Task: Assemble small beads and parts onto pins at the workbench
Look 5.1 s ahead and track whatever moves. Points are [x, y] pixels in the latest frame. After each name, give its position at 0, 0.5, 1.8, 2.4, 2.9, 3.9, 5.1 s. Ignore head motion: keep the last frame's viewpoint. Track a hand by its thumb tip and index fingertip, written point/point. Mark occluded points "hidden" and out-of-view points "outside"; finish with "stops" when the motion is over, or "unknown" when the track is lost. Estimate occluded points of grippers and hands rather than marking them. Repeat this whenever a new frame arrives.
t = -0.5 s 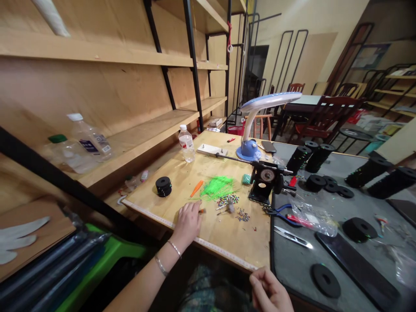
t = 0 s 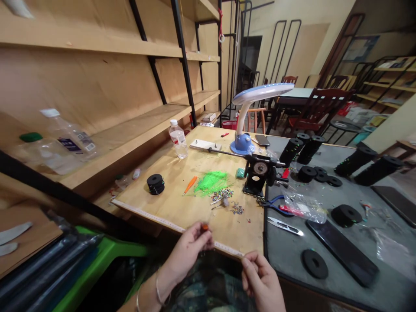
wire pin bundle with orange beads: [205, 227] [233, 268] [234, 275] [236, 277] [233, 274] [234, 276] [229, 275]
left hand: [172, 229]/[170, 228] [198, 268]/[194, 274] [201, 273]/[193, 281] [201, 274]/[194, 283] [199, 271]/[191, 279] [200, 274]/[192, 282] [198, 274]/[197, 279]
right hand: [204, 256]/[203, 266] [198, 264]/[197, 270] [202, 274]/[201, 284] [201, 272]/[199, 282] [202, 272]/[200, 282] [201, 274]/[199, 280] [203, 273]/[201, 279]

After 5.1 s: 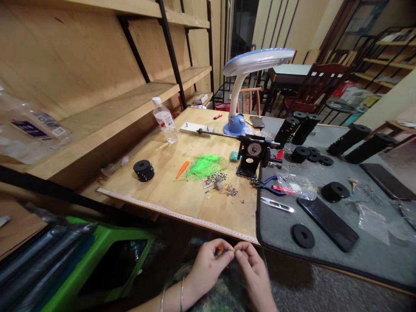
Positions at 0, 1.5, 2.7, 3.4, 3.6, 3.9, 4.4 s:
wire pin bundle with orange beads: [220, 248] [218, 240] hidden [185, 187] stops
white-stemmed pin bundle with gray beads: [209, 185] [209, 185] [209, 185] [214, 179] [215, 177] [217, 175] [211, 178]
left hand: [191, 249]/[191, 254] [191, 244]/[188, 249] [155, 191]/[158, 190] [170, 182]/[174, 184] [174, 182]/[177, 182] [172, 179]/[176, 179] [170, 182]/[173, 180]
right hand: [196, 248]/[195, 252] [193, 250]/[198, 261] [194, 234]/[195, 243] [194, 238]/[195, 246] stops

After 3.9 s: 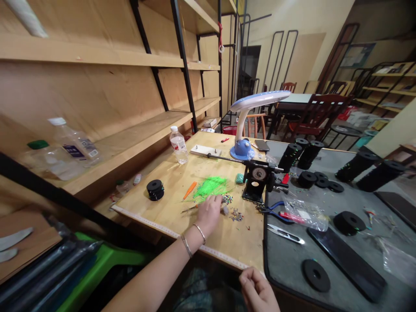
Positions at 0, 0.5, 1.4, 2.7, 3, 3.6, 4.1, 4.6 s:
white-stemmed pin bundle with gray beads: [222, 199] [216, 203] [238, 265] [240, 283] [237, 279] stops
left hand: [178, 201]/[182, 201] [176, 204]/[178, 202] [202, 257]/[196, 259] [202, 278]/[194, 283] [202, 277]/[194, 281] [201, 276]/[193, 282] [201, 277]/[193, 282] [200, 274]/[194, 282]
right hand: [202, 272]/[203, 282] [202, 272]/[202, 282] [212, 261]/[209, 270] [199, 272]/[202, 283] [198, 278]/[202, 291] [200, 278]/[199, 288] stops

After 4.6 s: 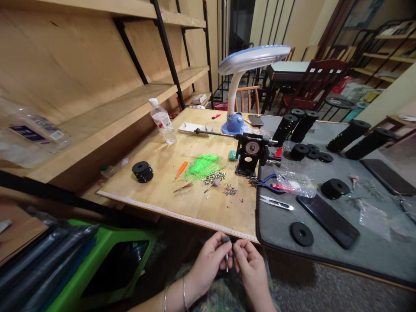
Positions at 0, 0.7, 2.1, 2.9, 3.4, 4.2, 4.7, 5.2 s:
white-stemmed pin bundle with gray beads: [226, 243] [227, 245] [228, 246] [229, 247] [229, 245] [233, 252] stops
left hand: [194, 240]/[189, 247] [195, 241]/[190, 248] [196, 245]/[191, 249] [196, 241]/[192, 247] [197, 245]/[191, 247] [200, 253]/[193, 256] stops
right hand: [193, 242]/[193, 250] [194, 244]/[194, 249] [191, 246]/[196, 253] [192, 246]/[198, 253] [191, 259]/[190, 263] [197, 247]/[197, 253] stops

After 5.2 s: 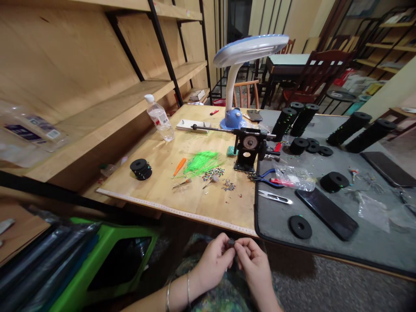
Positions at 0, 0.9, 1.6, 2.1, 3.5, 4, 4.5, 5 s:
white-stemmed pin bundle with gray beads: [230, 244] [230, 243] [231, 247] [230, 246] [225, 239] [220, 239] [223, 241] [227, 245]
left hand: [199, 244]/[190, 250] [198, 242]/[191, 248] [201, 247]/[193, 252] [200, 248]/[193, 252] [193, 237]/[188, 243] [186, 239]/[183, 245] [187, 242]/[187, 247] [189, 245]/[188, 250]
right hand: [195, 241]/[195, 246] [200, 239]/[199, 247] [196, 240]/[198, 248] [195, 241]/[195, 247] [196, 244]/[193, 246] [192, 246]/[190, 242] [190, 252]/[189, 232] [190, 253]/[190, 231]

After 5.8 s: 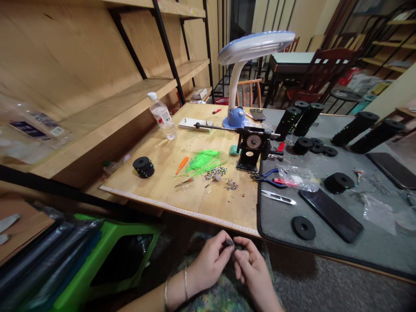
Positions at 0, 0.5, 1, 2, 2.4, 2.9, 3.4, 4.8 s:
white-stemmed pin bundle with gray beads: [229, 244] [231, 248] [228, 247] [213, 223] [223, 237] [221, 236] [223, 233] hidden
left hand: [193, 244]/[191, 250] [193, 249]/[192, 253] [192, 250]/[192, 253] [182, 223]/[181, 227] [190, 241]/[191, 242] [196, 237]/[191, 244] [191, 234]/[190, 241] [202, 192]/[203, 194]
right hand: [195, 246]/[192, 241] [201, 241]/[201, 250] [199, 242]/[198, 251] [197, 254]/[202, 262] [200, 247]/[201, 257] [199, 244]/[193, 244] [190, 240]/[189, 244] [209, 235]/[208, 243]

